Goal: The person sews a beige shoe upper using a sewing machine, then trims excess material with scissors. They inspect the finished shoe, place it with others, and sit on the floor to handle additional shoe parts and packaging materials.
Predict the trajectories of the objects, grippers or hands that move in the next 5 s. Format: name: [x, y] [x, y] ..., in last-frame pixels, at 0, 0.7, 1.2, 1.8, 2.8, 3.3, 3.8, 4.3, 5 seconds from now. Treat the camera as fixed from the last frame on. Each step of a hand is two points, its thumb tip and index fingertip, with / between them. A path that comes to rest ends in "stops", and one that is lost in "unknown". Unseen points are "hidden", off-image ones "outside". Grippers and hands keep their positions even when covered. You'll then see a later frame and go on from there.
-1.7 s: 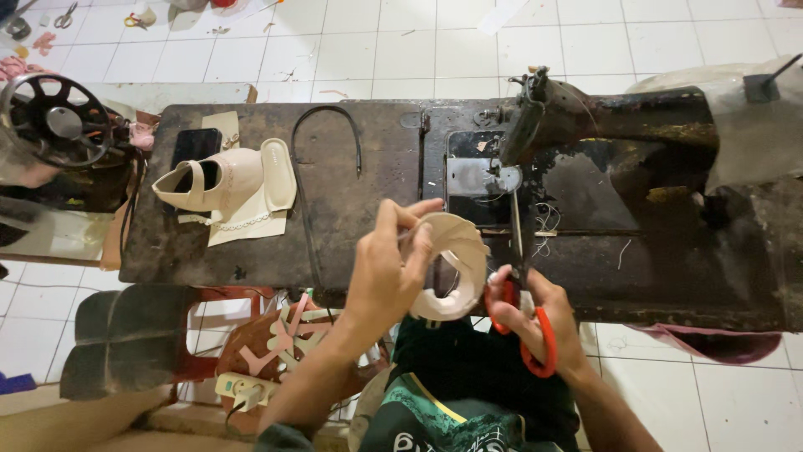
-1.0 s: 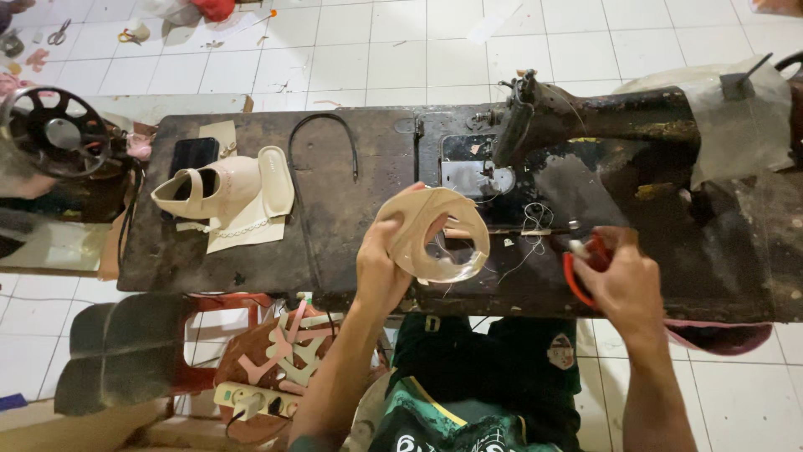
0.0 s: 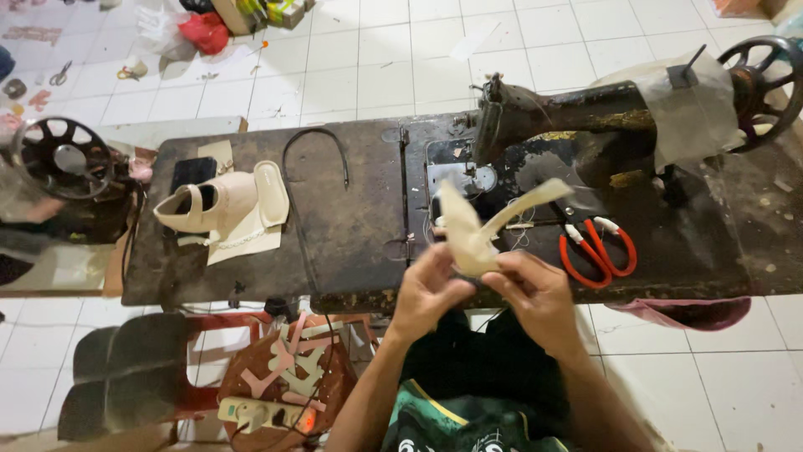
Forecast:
beige shoe upper with strap: [470, 235] [436, 256] [454, 289] [402, 270] [421, 251] [414, 268] [418, 250] [421, 249] [424, 245]
left hand: [461, 274]/[462, 242] [414, 296]/[425, 272] [425, 340]/[435, 301] [433, 301]/[448, 287] [403, 261]/[400, 238] [400, 271]/[397, 257] [389, 259]/[401, 249] [425, 277]/[425, 262] [429, 260]/[435, 252]
right hand: [494, 281]/[496, 269] [504, 253]/[514, 228] [465, 274]/[450, 268] [428, 264]/[417, 220] [476, 225]/[454, 214] [457, 274]/[441, 230] [448, 278]/[456, 241] [453, 247]/[453, 234] [457, 259]/[449, 246]

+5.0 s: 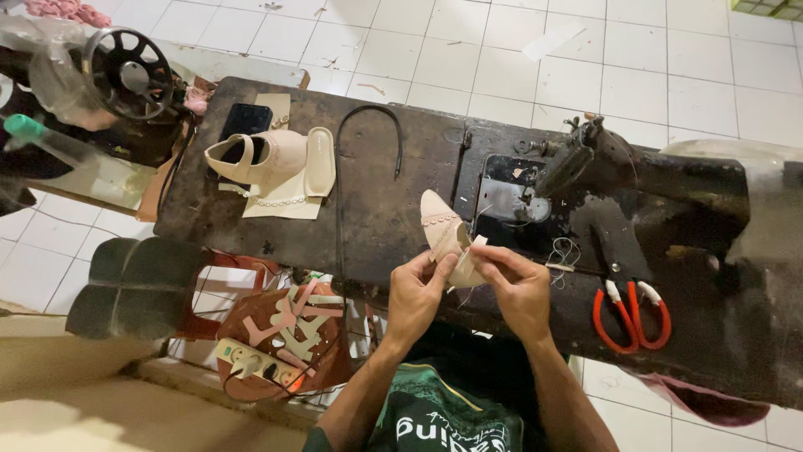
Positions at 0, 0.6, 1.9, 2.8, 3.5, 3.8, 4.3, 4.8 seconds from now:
beige shoe upper with strap: [449, 239] [417, 251] [426, 218] [409, 254] [405, 252] [390, 225] [398, 219] [455, 239]
beige shoe upper with strap: [258, 157] [258, 157] [258, 157] [258, 157] [258, 157] [258, 157] [256, 151] [404, 206]
left hand: [453, 257]/[459, 250] [445, 279]/[440, 254] [429, 260]/[414, 221] [355, 246]/[351, 219] [367, 260]/[384, 256] [321, 225]/[303, 210] [265, 186]/[244, 175] [399, 256]/[373, 243]
right hand: [480, 263]/[475, 248] [462, 283]/[470, 240] [447, 282]/[457, 267] [439, 266]/[428, 244] [441, 245]/[423, 243] [430, 270]/[423, 258] [428, 215]/[423, 199] [461, 280]/[489, 247]

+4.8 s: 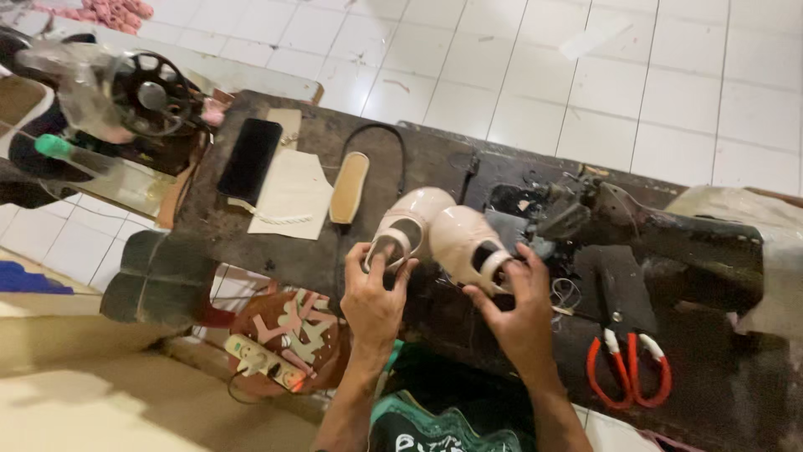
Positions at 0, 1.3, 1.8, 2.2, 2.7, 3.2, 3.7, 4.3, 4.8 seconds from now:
beige shoe upper with strap: [469, 247] [478, 288] [504, 290] [544, 313] [519, 325] [573, 338] [609, 354] outside outside
beige shoe upper with strap: [408, 226] [446, 307] [479, 319] [510, 322] [531, 335] [549, 337] [660, 334] outside outside
left hand: [409, 262]/[384, 247] [464, 340]/[442, 325] [491, 353]/[477, 346] [496, 366]/[475, 343] [522, 374]/[514, 362] [509, 362]/[512, 345] [589, 381]/[598, 361] outside/[699, 445] outside/[752, 444]
right hand: [471, 291]/[502, 260] [486, 343]/[498, 327] [514, 352]/[521, 337] [553, 377]/[567, 365] [541, 382]/[541, 369] [608, 392]/[610, 386] [647, 435]/[670, 411] outside outside

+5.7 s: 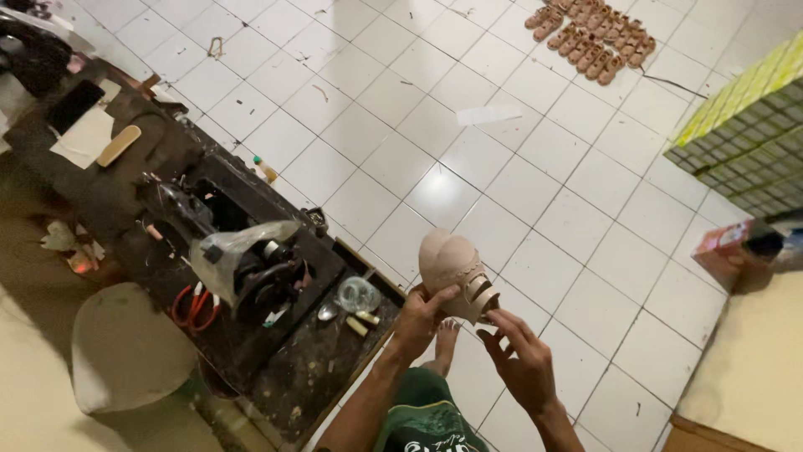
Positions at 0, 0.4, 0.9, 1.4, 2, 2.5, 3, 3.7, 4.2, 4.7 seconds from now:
beige shoe upper with strap: [459, 279] [456, 243] [420, 220] [351, 182] [279, 158] [250, 139] [235, 145] [214, 145] [173, 100] [162, 36]
beige shoe upper with strap: [438, 260] [427, 229] [397, 219] [333, 187] [267, 166] [242, 147] [230, 157] [207, 155] [147, 102] [129, 45]
small cream shoe sole: [119, 146] [119, 146] [119, 146] [119, 146] [119, 146] [119, 146] [54, 179] [142, 235] [31, 49] outside
left hand: [453, 290]/[460, 284] [444, 246]/[455, 241] [415, 214]/[418, 209] [364, 184]/[363, 191] [293, 157]/[292, 162] [202, 197]/[174, 209] [138, 216]/[119, 223] [228, 267]/[213, 280] [174, 144]/[137, 160] [149, 68]/[149, 67]
right hand: [484, 334]/[492, 314] [488, 280]/[490, 261] [461, 242]/[455, 231] [393, 199]/[379, 181] [318, 165]/[308, 157] [268, 145]/[270, 143] [256, 145]/[255, 144] [232, 149]/[245, 150] [213, 112]/[202, 104] [201, 48]/[187, 39]

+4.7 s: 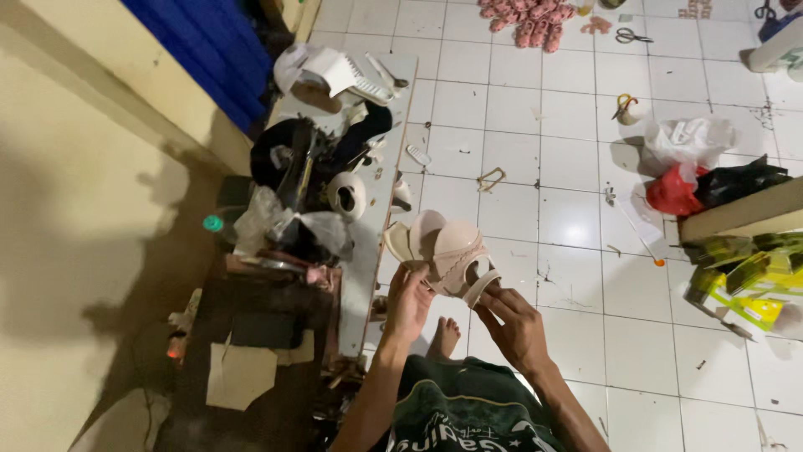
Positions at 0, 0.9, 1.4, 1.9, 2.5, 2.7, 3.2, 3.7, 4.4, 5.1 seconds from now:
beige shoe upper with strap: [463, 260] [558, 153] [596, 98] [632, 68] [598, 28] [594, 12] [567, 14] outside outside outside
beige shoe upper with strap: [430, 239] [542, 133] [570, 77] [613, 54] [596, 21] [588, 3] outside outside outside outside
small cream shoe sole: [401, 244] [547, 65] outside outside outside outside outside outside outside outside
left hand: [422, 268]/[425, 258] [523, 139]/[532, 144] [564, 72]/[561, 82] [592, 39]/[596, 54] [580, 30]/[587, 33] [574, 7]/[583, 6] outside outside outside outside
right hand: [479, 306]/[477, 292] [559, 192]/[561, 178] [594, 133]/[600, 121] [629, 97]/[633, 90] [580, 45]/[585, 40] [576, 31]/[588, 29] [549, 22]/[555, 19] [545, 1]/outside outside outside

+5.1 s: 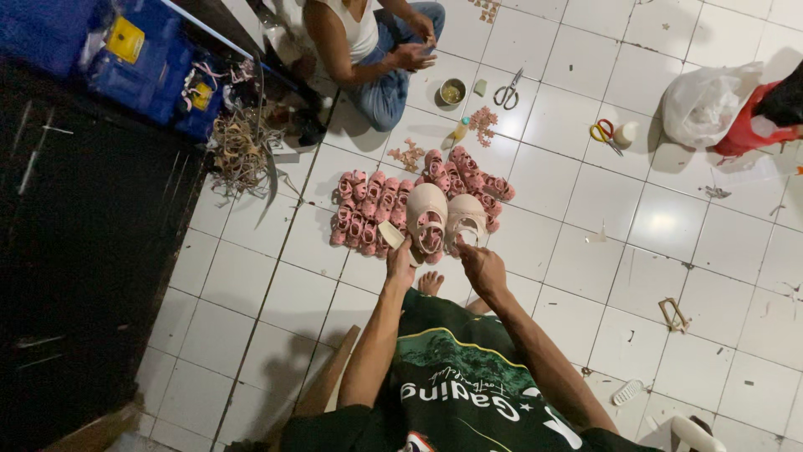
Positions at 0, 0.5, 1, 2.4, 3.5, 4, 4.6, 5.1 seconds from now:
beige shoe upper with strap: [467, 225] [461, 222] [481, 234] outside outside outside outside outside
beige shoe upper with strap: [427, 220] [413, 221] [469, 234] outside outside outside outside outside
small cream shoe sole: [394, 237] [387, 241] [445, 251] [651, 441] outside outside outside outside
left hand: [410, 222]/[413, 216] [402, 223]/[404, 215] [463, 238]/[468, 235] [656, 439]/[652, 438] outside outside outside outside
right hand: [459, 250]/[452, 239] [456, 251]/[459, 239] [477, 266]/[486, 251] outside outside outside outside outside

